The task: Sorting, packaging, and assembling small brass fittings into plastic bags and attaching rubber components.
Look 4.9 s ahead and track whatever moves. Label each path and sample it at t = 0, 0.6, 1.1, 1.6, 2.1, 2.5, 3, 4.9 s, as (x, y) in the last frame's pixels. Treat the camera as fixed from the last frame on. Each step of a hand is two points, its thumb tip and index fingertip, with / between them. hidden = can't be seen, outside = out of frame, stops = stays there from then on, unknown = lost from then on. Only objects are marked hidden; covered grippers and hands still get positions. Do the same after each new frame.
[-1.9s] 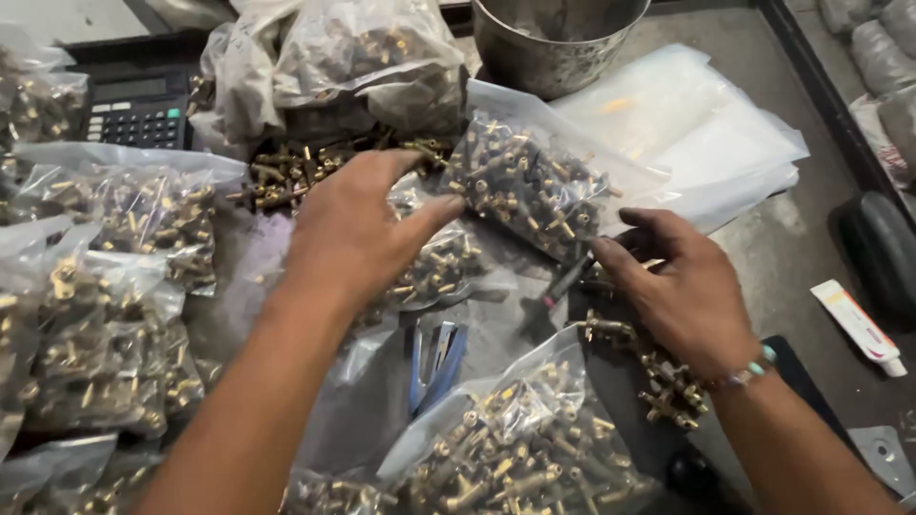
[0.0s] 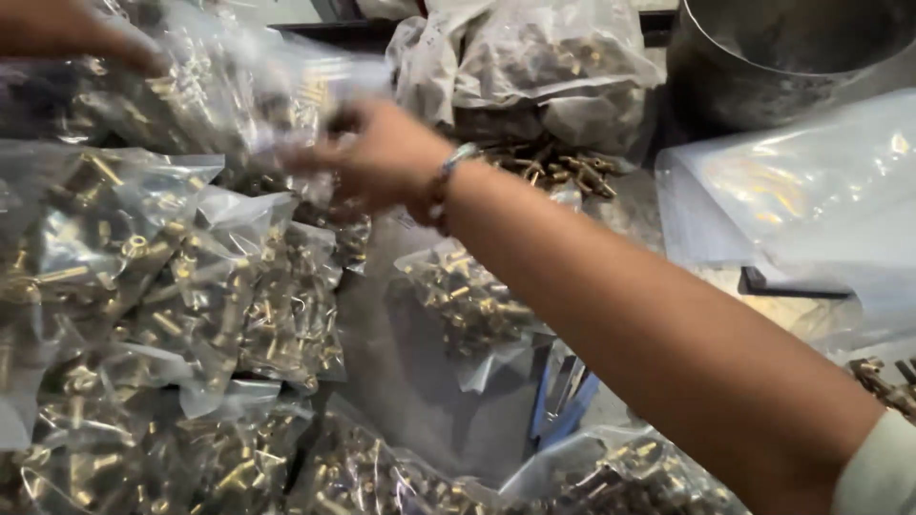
clear bag of brass fittings: (243, 97) (302, 124) (307, 143) (322, 145) (322, 145) (322, 145) (322, 145) (140, 80)
large clear bag of brass fittings: (630, 479) (630, 479) (630, 479) (630, 479) (620, 495) (628, 504) (664, 490) (65, 235)
left hand: (135, 107)/(129, 61) (193, 110)/(206, 64) (198, 165)/(204, 125) unknown
right hand: (294, 133)/(324, 127) (406, 235)/(397, 212) (330, 229)/(327, 201) (668, 341)/(644, 292) outside/(750, 472) outside/(679, 468) outside/(717, 466) (208, 126)/(248, 130)

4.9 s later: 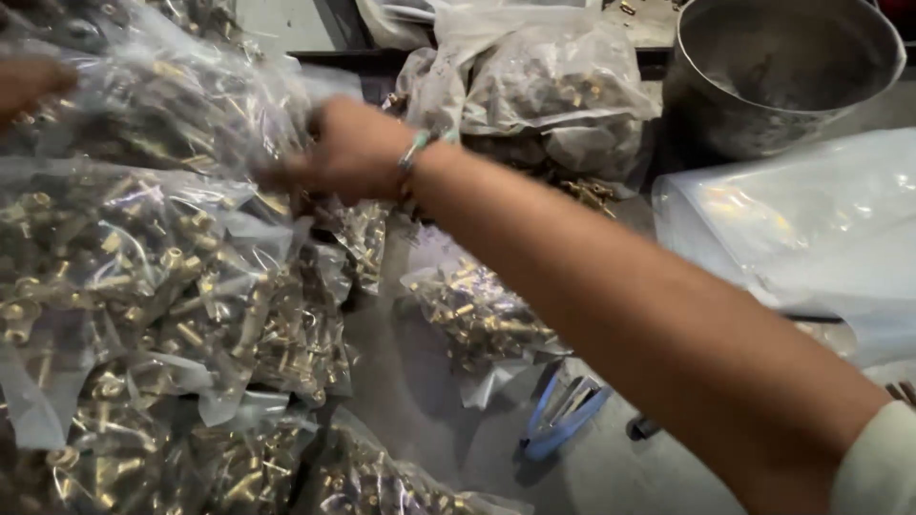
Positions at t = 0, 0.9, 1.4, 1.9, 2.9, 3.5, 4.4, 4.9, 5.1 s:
clear bag of brass fittings: (179, 107) (261, 129) (245, 120) (254, 119) (293, 164) (293, 164) (293, 164) hidden hidden
clear bag of brass fittings: (386, 482) (386, 482) (386, 482) (386, 482) (427, 498) (524, 503) (489, 484) (181, 91) (226, 121)
left hand: (100, 58)/(103, 23) (187, 153)/(146, 113) (223, 169)/(174, 129) (174, 142)/(169, 78) (422, 509)/(395, 429) outside/(516, 483) (439, 510)/(404, 462) unknown
right hand: (256, 154)/(290, 156) (280, 188)/(308, 217) (200, 137)/(246, 138) (288, 183)/(310, 208) outside/(423, 426) outside outside/(572, 445) (298, 60)/(342, 47) (299, 146)/(306, 110)

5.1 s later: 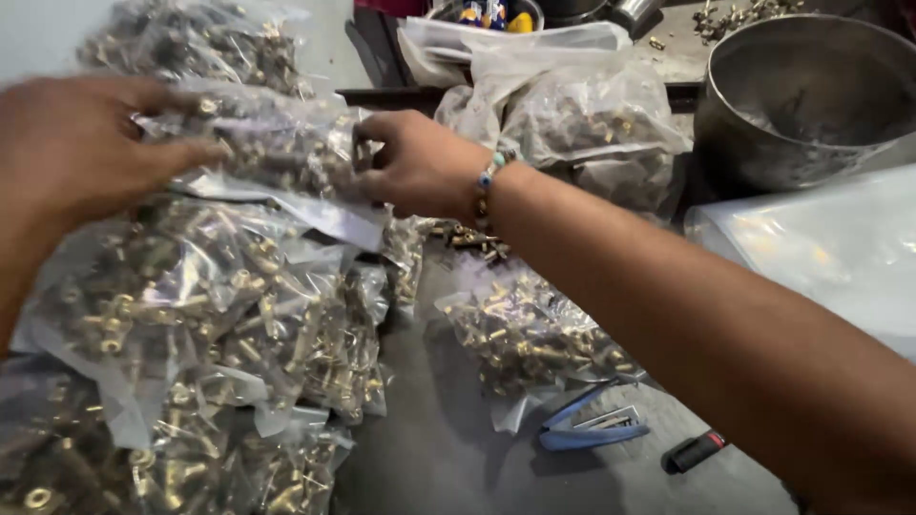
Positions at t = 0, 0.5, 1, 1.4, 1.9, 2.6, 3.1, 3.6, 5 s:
clear bag of brass fittings: (532, 332) (532, 332) (551, 310) (559, 336) (567, 351) (264, 121) (326, 129) (403, 139) (403, 139)
blue stapler: (591, 419) (591, 419) (591, 419) (591, 419) (591, 419) (591, 419) (563, 491) (558, 482) outside
left hand: (194, 130)/(139, 82) (201, 176)/(180, 151) (498, 342)/(438, 293) (518, 379)/(468, 342) (497, 329)/(447, 266) (187, 86)/(155, 46) unknown
right hand: (342, 177)/(347, 142) (574, 227)/(571, 197) (574, 298)/(612, 254) (594, 352)/(637, 328) (608, 342)/(597, 319) (355, 192)/(355, 131) outside/(581, 506) outside outside

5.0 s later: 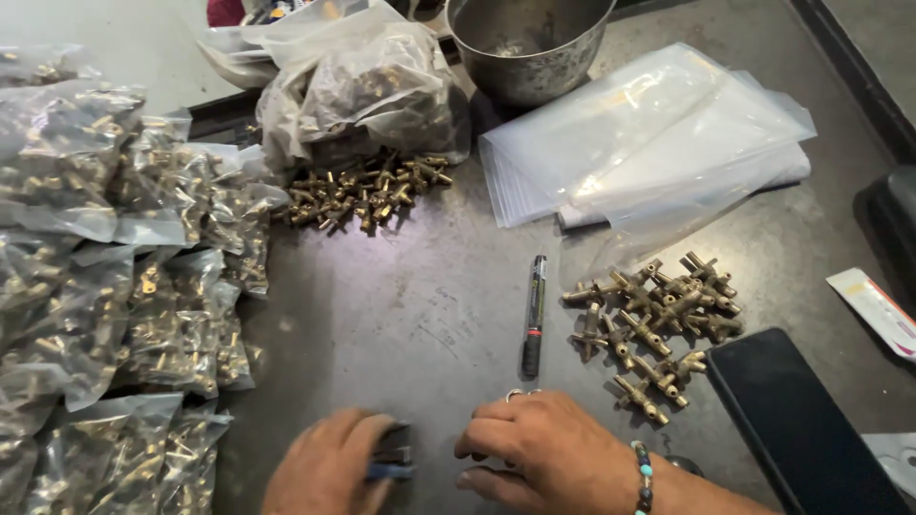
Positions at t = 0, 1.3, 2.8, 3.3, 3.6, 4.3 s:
blue stapler: (386, 452) hidden (305, 464) stops
black marker pen: (534, 316) (560, 309) (364, 470) stops
bunch of loose brass fittings: (365, 193) (365, 193) (365, 193) (387, 221) (410, 255) (411, 296)
left hand: (381, 481)/(392, 411) (548, 350)/(545, 299) (387, 262)/(336, 204) (421, 256)/(394, 220) (419, 186)/(419, 154) (330, 211)/(321, 180)
right hand: (468, 488)/(473, 458) (502, 456)/(492, 451) (484, 477)/(485, 458) (500, 461)/(494, 445) (493, 462)/(492, 446) (493, 469)/(489, 454)

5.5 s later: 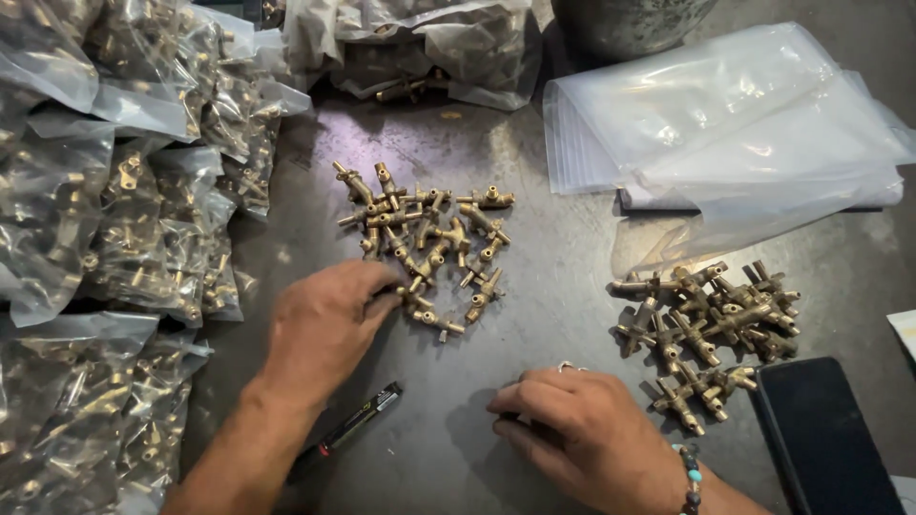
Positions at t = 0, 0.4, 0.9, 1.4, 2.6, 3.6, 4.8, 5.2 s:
brass valve fitting: (411, 299) (496, 380) (516, 428) (538, 432) (574, 418) (617, 421) hidden hidden
brass valve fitting: (438, 323) (438, 323) (438, 323) (438, 323) (525, 385) (597, 419) hidden hidden
left hand: (399, 299)/(397, 277) (471, 404)/(480, 380) (485, 434)/(477, 401) (501, 448)/(503, 423) (489, 372)/(498, 373) (424, 308)/(394, 278) (360, 234)/(351, 179) (336, 285)/(318, 237)
right hand: (506, 436)/(500, 412) (496, 425)/(481, 375) (526, 447)/(520, 414) (539, 451)/(542, 436) (537, 427)/(521, 380) (617, 376)/(595, 380) (559, 404)/(545, 393) (559, 414)/(545, 401)

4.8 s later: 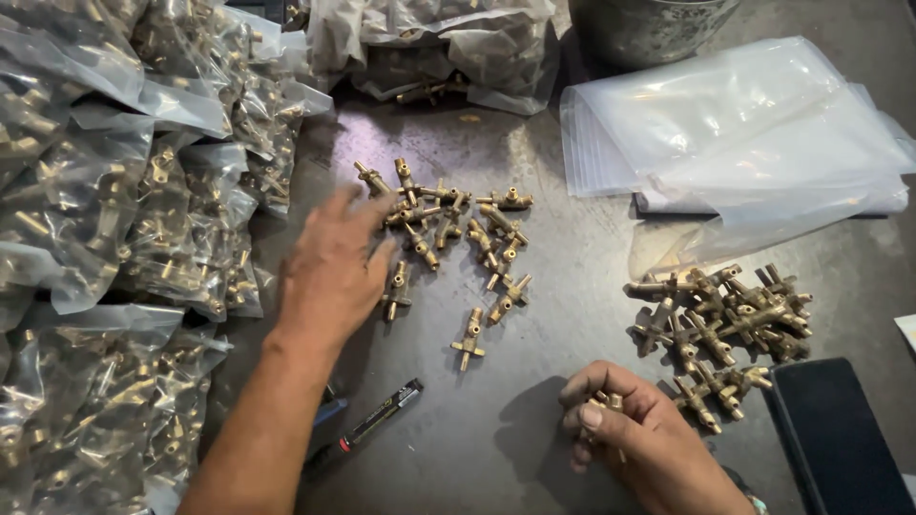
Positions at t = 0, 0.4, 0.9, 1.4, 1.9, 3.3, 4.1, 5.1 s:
brass valve fitting: hidden (377, 237) (376, 243) (373, 245) (566, 407) hidden hidden hidden
brass valve fitting: hidden hidden hidden hidden hidden hidden (573, 381) (606, 380)
left hand: (389, 242)/(383, 187) (363, 291)/(346, 243) (375, 277)/(363, 247) (374, 272)/(348, 255) (514, 380)/(503, 381) (429, 235)/(423, 218) (535, 355)/(516, 349) (582, 399)/(576, 378)
right hand: (585, 411)/(569, 401) (584, 422)/(567, 408) (581, 425)/(568, 412) (577, 432)/(566, 419) (578, 431)/(569, 411) (644, 389)/(623, 403) (590, 415)/(574, 381) (622, 385)/(606, 375)

